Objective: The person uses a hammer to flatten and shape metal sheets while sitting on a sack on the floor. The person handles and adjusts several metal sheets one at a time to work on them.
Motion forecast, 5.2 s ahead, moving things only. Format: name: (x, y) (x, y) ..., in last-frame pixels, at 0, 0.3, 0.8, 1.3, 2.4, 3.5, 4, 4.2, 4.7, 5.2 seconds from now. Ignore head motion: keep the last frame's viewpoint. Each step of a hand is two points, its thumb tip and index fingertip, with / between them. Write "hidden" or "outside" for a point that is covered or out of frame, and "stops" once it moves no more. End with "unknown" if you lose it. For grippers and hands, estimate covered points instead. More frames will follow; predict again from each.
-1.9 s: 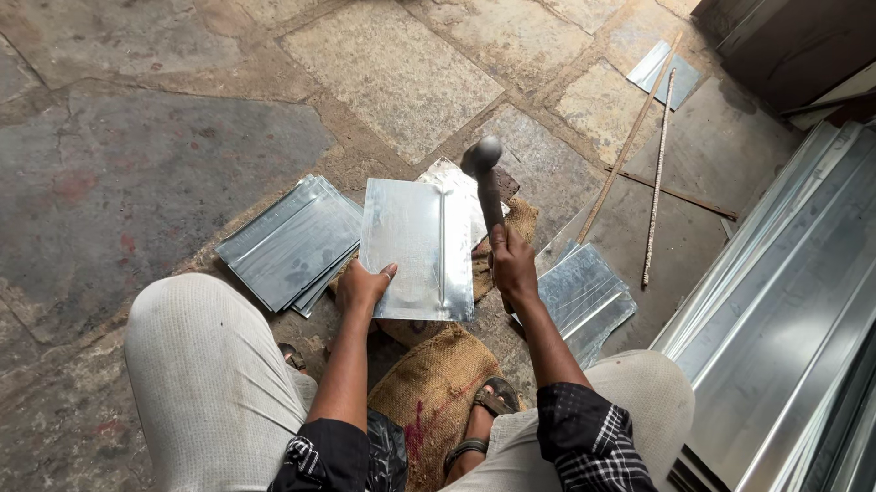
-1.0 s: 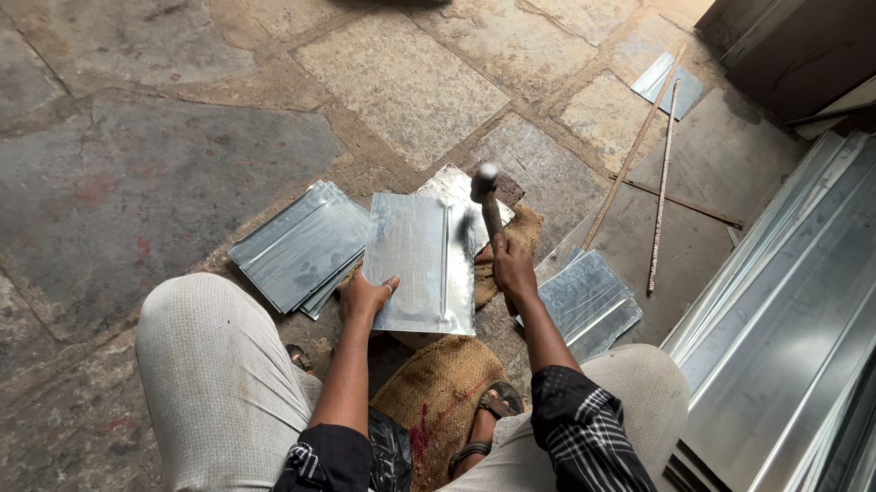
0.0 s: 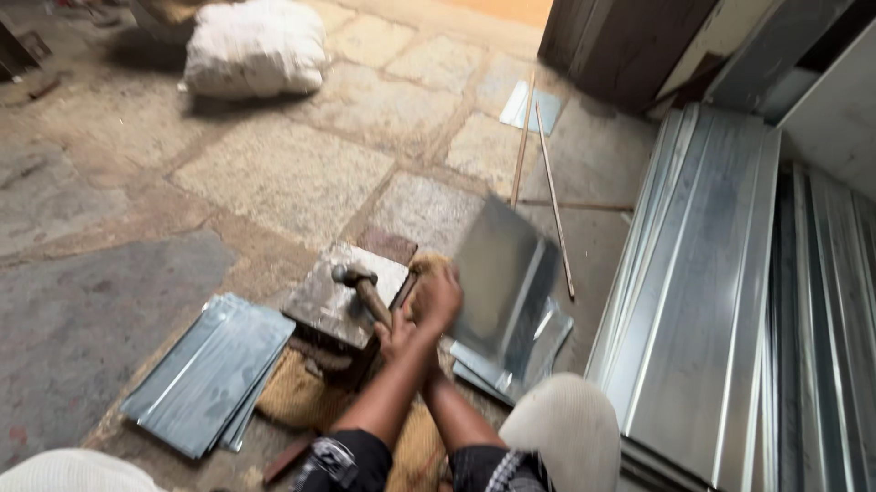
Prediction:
hammer with wooden handle: (375, 305) (382, 301) (384, 304) (387, 304) (392, 300) (393, 299) (389, 285) (374, 293) (375, 304) (368, 294)
ribbed rectangular metal sheet: (502, 280) (509, 338) stops
ribbed rectangular metal sheet: (208, 373) (208, 373) (208, 373) (208, 373) (208, 373) (236, 284) (337, 335) (343, 336) (331, 333) (318, 329)
left hand: (454, 265)/(444, 272) (484, 290)/(445, 272) (232, 297)/(231, 292) (210, 413)/(193, 463) (201, 453)/(207, 479) (127, 260)/(113, 264) (273, 291)/(250, 294) (279, 291)/(259, 297) (275, 314)/(248, 331) (291, 323)/(265, 323)
right hand: (378, 324)/(395, 315) (387, 320)/(404, 309) (392, 325)/(399, 335) (396, 326)/(398, 331) (399, 320)/(404, 325) (397, 314)/(404, 329) (388, 304)/(392, 318) (381, 312)/(385, 322) (386, 323)/(393, 333) (381, 307)/(380, 327)

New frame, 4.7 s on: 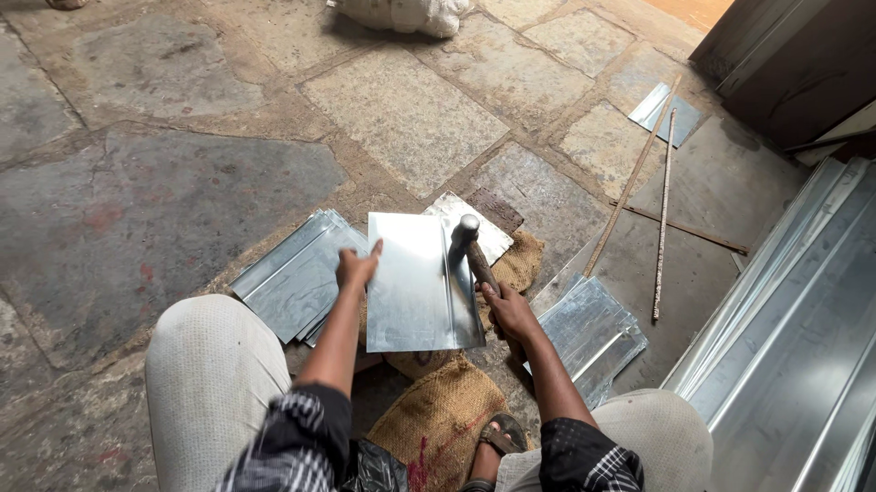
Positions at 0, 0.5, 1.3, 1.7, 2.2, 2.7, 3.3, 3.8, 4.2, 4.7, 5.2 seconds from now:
hammer with wooden handle: (480, 268) (486, 256) (488, 257) (618, 130) (501, 256) (683, 115) (661, 132) (500, 254) (708, 124) (535, 214) (505, 255)
ribbed rectangular metal sheet: (420, 282) (413, 275) (410, 275) (412, 270) (415, 268) (416, 260) (419, 254) (414, 248) (420, 237) (418, 235) (418, 228)
left hand: (383, 248)/(353, 255) (397, 260)/(374, 253) (397, 264)/(364, 254) (398, 259)/(367, 253) (399, 258)/(366, 252) (401, 250)/(370, 248) (403, 242)/(372, 240) (398, 237)/(363, 224) (405, 226)/(372, 218) (402, 224)/(370, 216) (403, 217)/(372, 213)
right hand: (487, 289)/(487, 300) (495, 273)/(485, 290) (490, 274)/(494, 267) (589, 171)/(588, 166) (500, 273)/(500, 270) (597, 188)/(596, 162) (633, 180)/(629, 182) (501, 267)/(496, 282) (654, 166)/(640, 163) (537, 241)/(525, 251) (493, 270)/(492, 274)

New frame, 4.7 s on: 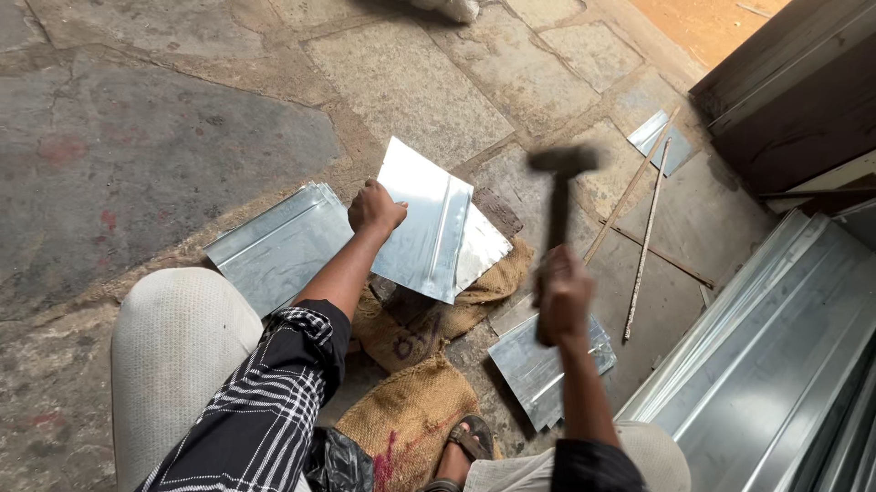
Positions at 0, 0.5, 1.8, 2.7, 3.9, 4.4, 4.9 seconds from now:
hammer with wooden handle: (558, 221) (513, 256) (763, 229) (582, 241) (555, 242) (524, 254) (505, 269)
ribbed rectangular metal sheet: (420, 220) (421, 213) (413, 207) (412, 203) (416, 199) (404, 198) (405, 196)
left hand: (405, 206)/(372, 193) (407, 199)/(373, 190) (398, 196)/(367, 193) (395, 194)/(364, 190) (398, 191)/(366, 186) (388, 190)/(358, 189) (390, 188)/(357, 186)
right hand: (557, 250)/(541, 257) (499, 270)/(495, 274) (700, 254)/(660, 246) (549, 278)/(532, 278) (540, 283)/(533, 292) (525, 285)/(521, 296) (509, 296)/(501, 310)

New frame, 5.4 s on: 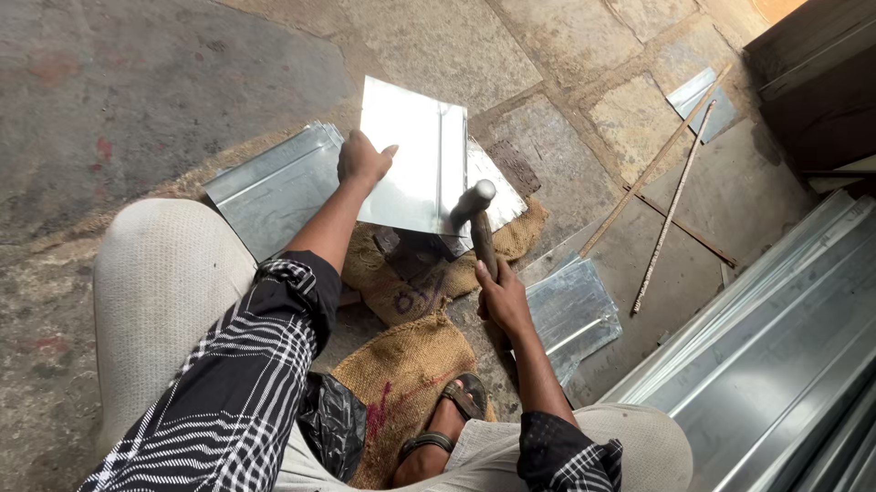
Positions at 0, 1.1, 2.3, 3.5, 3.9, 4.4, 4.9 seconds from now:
hammer with wooden handle: (483, 243) (505, 229) (511, 222) (512, 229) (517, 216) (485, 244) (519, 223)
ribbed rectangular metal sheet: (413, 157) (415, 158) (420, 166) (413, 167) (416, 174) (409, 179) (413, 186)
left hand: (398, 150)/(363, 142) (399, 150)/(365, 143) (404, 157)/(369, 146) (397, 158)/(363, 151) (400, 166)/(366, 158) (391, 169)/(358, 162) (396, 175)/(360, 166)
right hand: (480, 270)/(485, 263) (502, 250)/(496, 245) (514, 232)/(504, 224) (508, 245)/(502, 238) (522, 235)/(512, 226) (494, 255)/(494, 247) (510, 238)/(497, 234)

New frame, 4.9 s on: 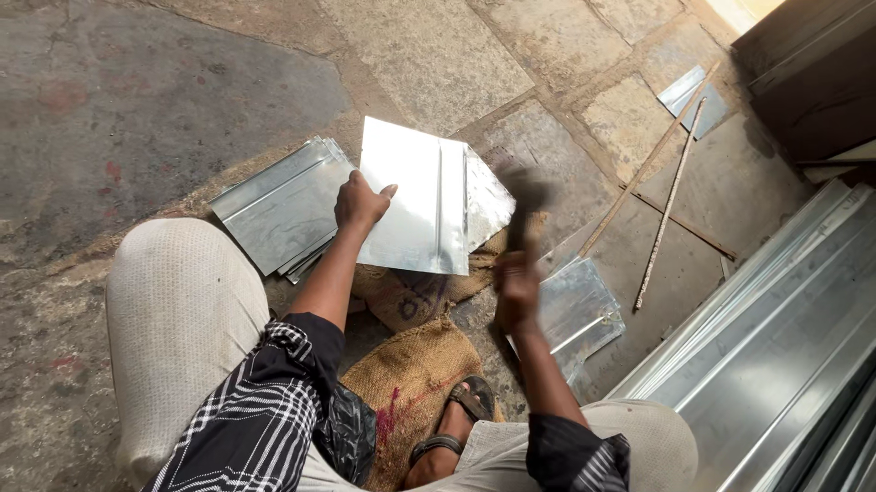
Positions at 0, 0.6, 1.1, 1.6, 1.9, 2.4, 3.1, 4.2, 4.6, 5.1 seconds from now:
hammer with wooden handle: (519, 232) (539, 228) (580, 194) (514, 225) (583, 204) (585, 171) (561, 181) (496, 237) (580, 192) (536, 205)
ribbed rectangular metal sheet: (413, 198) (414, 200) (414, 206) (414, 206) (416, 208) stops
left hand: (396, 189)/(361, 181) (395, 192)/(360, 184) (396, 197)/(361, 189) stops
right hand: (511, 247)/(498, 244) (533, 243)/(523, 227) (568, 228)/(557, 219) (520, 240)/(510, 248) (572, 237)/(555, 219) (580, 200)/(563, 205) (564, 208)/(545, 203) (504, 242)/(503, 234) (575, 225)/(552, 213) (531, 230)/(516, 235)

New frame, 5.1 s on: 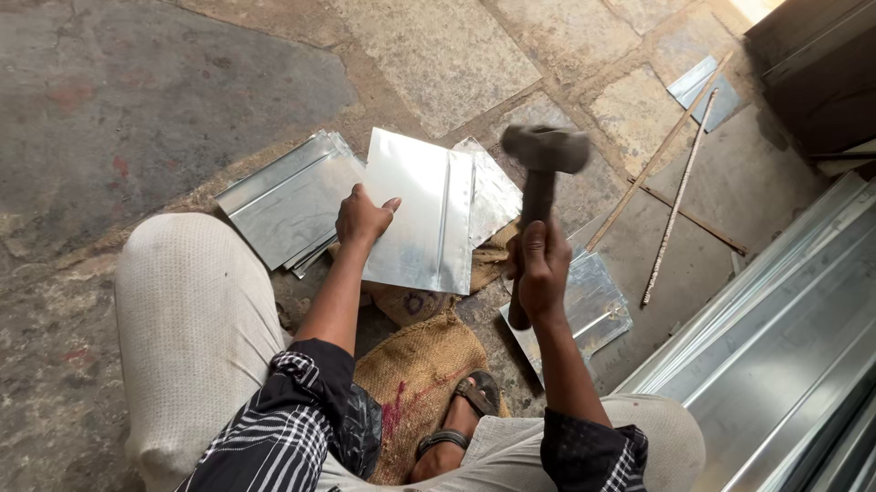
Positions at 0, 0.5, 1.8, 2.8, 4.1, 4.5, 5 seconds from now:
hammer with wooden handle: (538, 202) (540, 205) (499, 230) (583, 161) (540, 176) (510, 206) (645, 150)
ribbed rectangular metal sheet: (418, 212) (415, 209) (416, 211) (420, 225) (414, 232) (417, 235) (419, 240)
left hand: (400, 202)/(361, 190) (395, 201)/(363, 196) (397, 202)/(364, 195) (401, 215)/(369, 205) (394, 220)/(362, 208) (395, 225)/(363, 214) (398, 228)/(359, 210)
right hand: (533, 228)/(518, 233) (540, 223)/(528, 227) (504, 240)/(494, 257) (583, 188)/(562, 203) (539, 196)/(524, 211) (503, 215)/(501, 226) (621, 185)/(600, 173)

